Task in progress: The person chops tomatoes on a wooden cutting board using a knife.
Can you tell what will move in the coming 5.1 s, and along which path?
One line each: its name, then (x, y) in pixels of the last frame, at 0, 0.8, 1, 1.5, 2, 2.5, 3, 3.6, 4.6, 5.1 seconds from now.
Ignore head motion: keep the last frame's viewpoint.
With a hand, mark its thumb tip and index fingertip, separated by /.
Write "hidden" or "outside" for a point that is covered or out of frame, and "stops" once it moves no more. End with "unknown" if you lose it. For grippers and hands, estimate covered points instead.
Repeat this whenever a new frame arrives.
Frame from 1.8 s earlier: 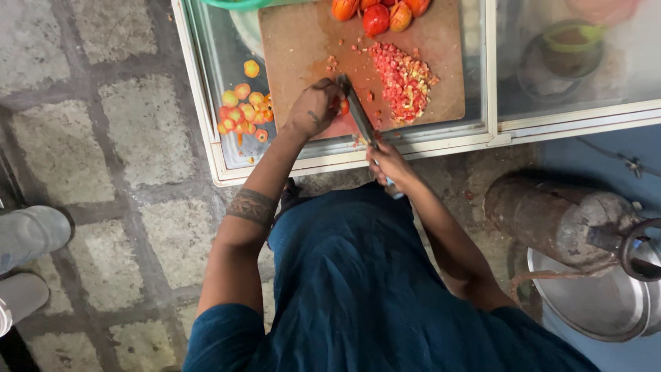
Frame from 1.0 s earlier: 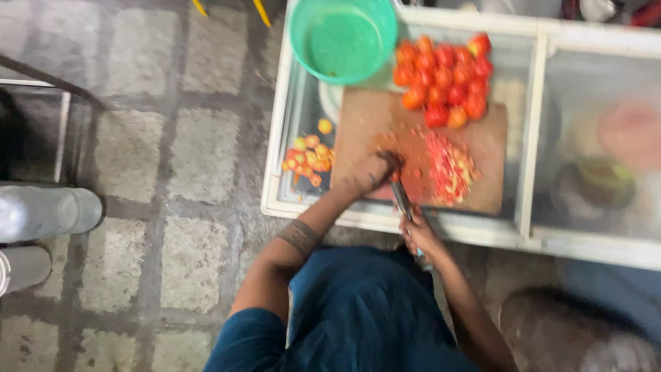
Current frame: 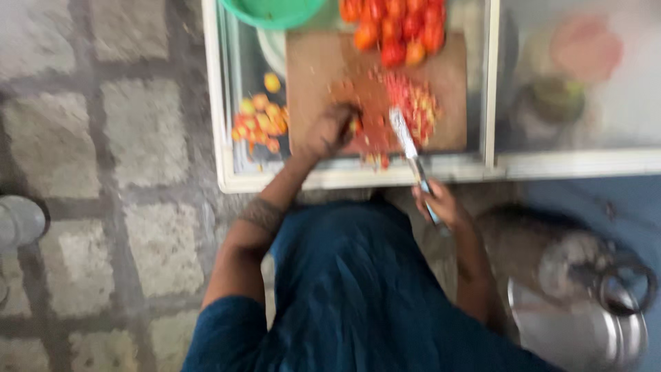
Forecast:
knife with blue handle: (415, 165) (370, 136) (377, 144) (376, 148) (371, 143) (363, 132) (379, 146) (376, 128) (386, 138) (381, 130)
orange-red tomato: (366, 37) (366, 37) (366, 37) hidden hidden hidden hidden hidden (389, 7) (399, 49)
left hand: (350, 132)/(357, 116) (350, 129)/(351, 111) (349, 128)/(349, 112) (351, 129)/(348, 113) (352, 129)/(349, 115) (351, 126)/(350, 113) (350, 123)/(348, 114) (364, 118)/(367, 111) (356, 33)/(342, 2) (329, 97)/(327, 73)
right hand: (418, 192)/(418, 193) (371, 160)/(382, 145) (378, 164)/(386, 152) (378, 166)/(388, 156) (369, 161)/(380, 152) (364, 152)/(373, 141) (380, 164)/(390, 161) (376, 147)/(384, 143) (391, 156)/(387, 155) (374, 148)/(381, 146)

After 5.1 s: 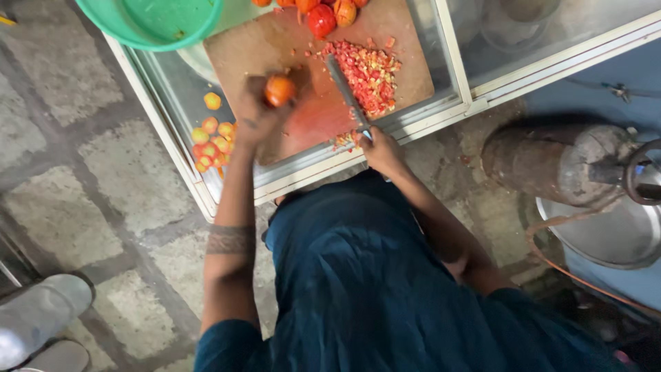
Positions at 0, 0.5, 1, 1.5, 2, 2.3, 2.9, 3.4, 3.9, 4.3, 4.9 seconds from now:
knife with blue handle: (358, 116) (351, 117) (341, 114) (353, 105) (361, 133) (348, 113) (364, 138) (340, 100) (354, 130) (340, 103) (342, 114)
orange-red tomato: (279, 91) (324, 106) (321, 108) (322, 106) stops
left hand: (291, 103)/(281, 80) (325, 123)/(316, 93) (324, 119)/(322, 98) (324, 122)/(322, 98) (327, 118)/(329, 94) stops
right hand: (356, 136)/(364, 131) (357, 141)/(363, 130) (346, 134)/(348, 119) (351, 126)/(360, 125) (366, 153)/(372, 149) (348, 131)/(357, 125) (366, 150)/(375, 144) (349, 123)/(356, 121) (353, 147)/(358, 126) (348, 123)/(356, 122) (349, 134)/(358, 126)

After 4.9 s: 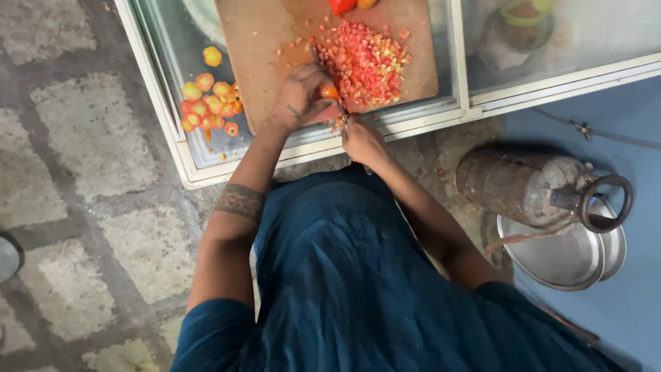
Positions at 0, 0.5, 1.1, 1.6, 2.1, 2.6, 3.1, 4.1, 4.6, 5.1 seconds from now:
knife with blue handle: (340, 105) (348, 106) (340, 110) (352, 99) (357, 104) (352, 129) (340, 114) (367, 90) (329, 105) (328, 109)
orange-red tomato: (327, 91) (328, 91) (326, 94) (271, 77) (272, 80) (272, 80) (272, 80) (272, 80) (295, 90) (307, 94)
left hand: (331, 103)/(330, 81) (331, 105)/(329, 83) (328, 106)/(330, 83) (320, 92)/(304, 72) (323, 104)/(326, 84) (323, 99)/(325, 91) (325, 100)/(323, 94) (346, 101)/(350, 73) (292, 94)/(295, 84) (300, 96)/(303, 85)
right hand: (344, 127)/(354, 119) (353, 128)/(353, 107) (337, 129)/(338, 133) (352, 118)/(353, 124) (350, 126)/(354, 131) (352, 141)/(359, 134) (342, 130)/(347, 123) (362, 112)/(367, 110) (333, 125)/(342, 123) (332, 131)/(343, 129)

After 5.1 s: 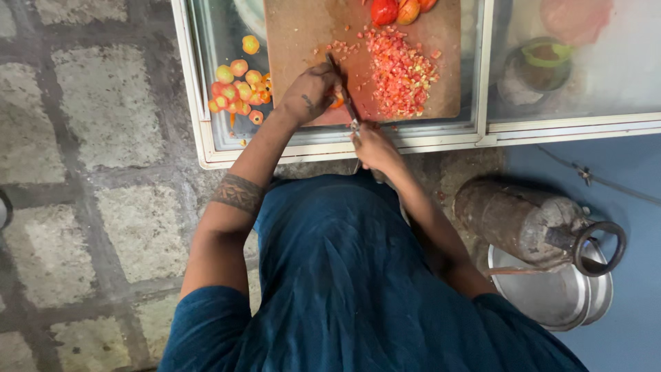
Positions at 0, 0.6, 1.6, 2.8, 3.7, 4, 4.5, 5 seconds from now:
knife with blue handle: (353, 116) (359, 128) (365, 127) (364, 108) (353, 75) (352, 74) stops
right hand: (353, 138)/(362, 139) (357, 143)/(365, 144) (359, 141)/(362, 129) (361, 129)/(362, 132) (341, 101)/(352, 100) (341, 103)/(353, 102) (335, 92)/(347, 92) (340, 97)/(349, 96)

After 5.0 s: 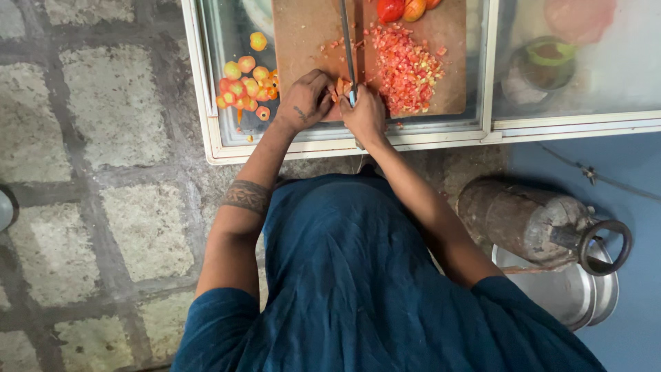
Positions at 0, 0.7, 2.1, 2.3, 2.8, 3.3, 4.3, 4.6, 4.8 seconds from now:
knife with blue handle: (350, 70) (346, 72) (369, 119) (367, 122) (364, 121) (359, 117) (347, 119) (348, 114) (355, 119)
left hand: (328, 97)/(329, 88) (329, 99)/(333, 82) (328, 98)/(342, 65) (326, 102)/(344, 71) (333, 105)/(347, 82) (332, 109)/(335, 84) (331, 109)/(334, 88) (334, 111)/(336, 91) (339, 110)/(341, 87)
right hand: (341, 98)/(350, 97) (338, 91)/(348, 84) (362, 141)/(364, 143) (360, 141)/(362, 146) (356, 140)/(358, 145) (357, 138)/(363, 135) (340, 142)/(349, 135) (339, 138)/(346, 134) (344, 132)/(343, 133)

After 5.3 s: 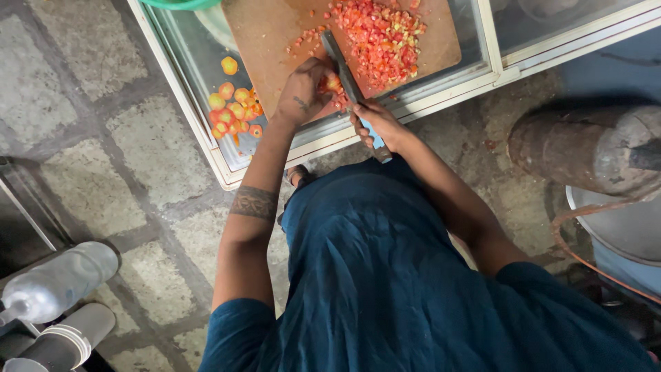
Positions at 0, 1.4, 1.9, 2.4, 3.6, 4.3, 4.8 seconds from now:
knife with blue handle: (355, 97) (359, 118) (352, 93) (368, 72) (380, 101) (362, 87) (365, 84)
left hand: (331, 96)/(330, 78) (328, 91)/(330, 78) (335, 80)/(332, 57) (336, 91)/(334, 67) (340, 93)/(335, 70) (342, 94)/(340, 71) (345, 95)/(344, 70)
right hand: (355, 104)/(353, 117) (355, 123)/(360, 136) (348, 103)/(353, 112) (362, 87)/(365, 91) (384, 120)/(394, 124) (364, 106)/(375, 102) (370, 106)/(380, 102)

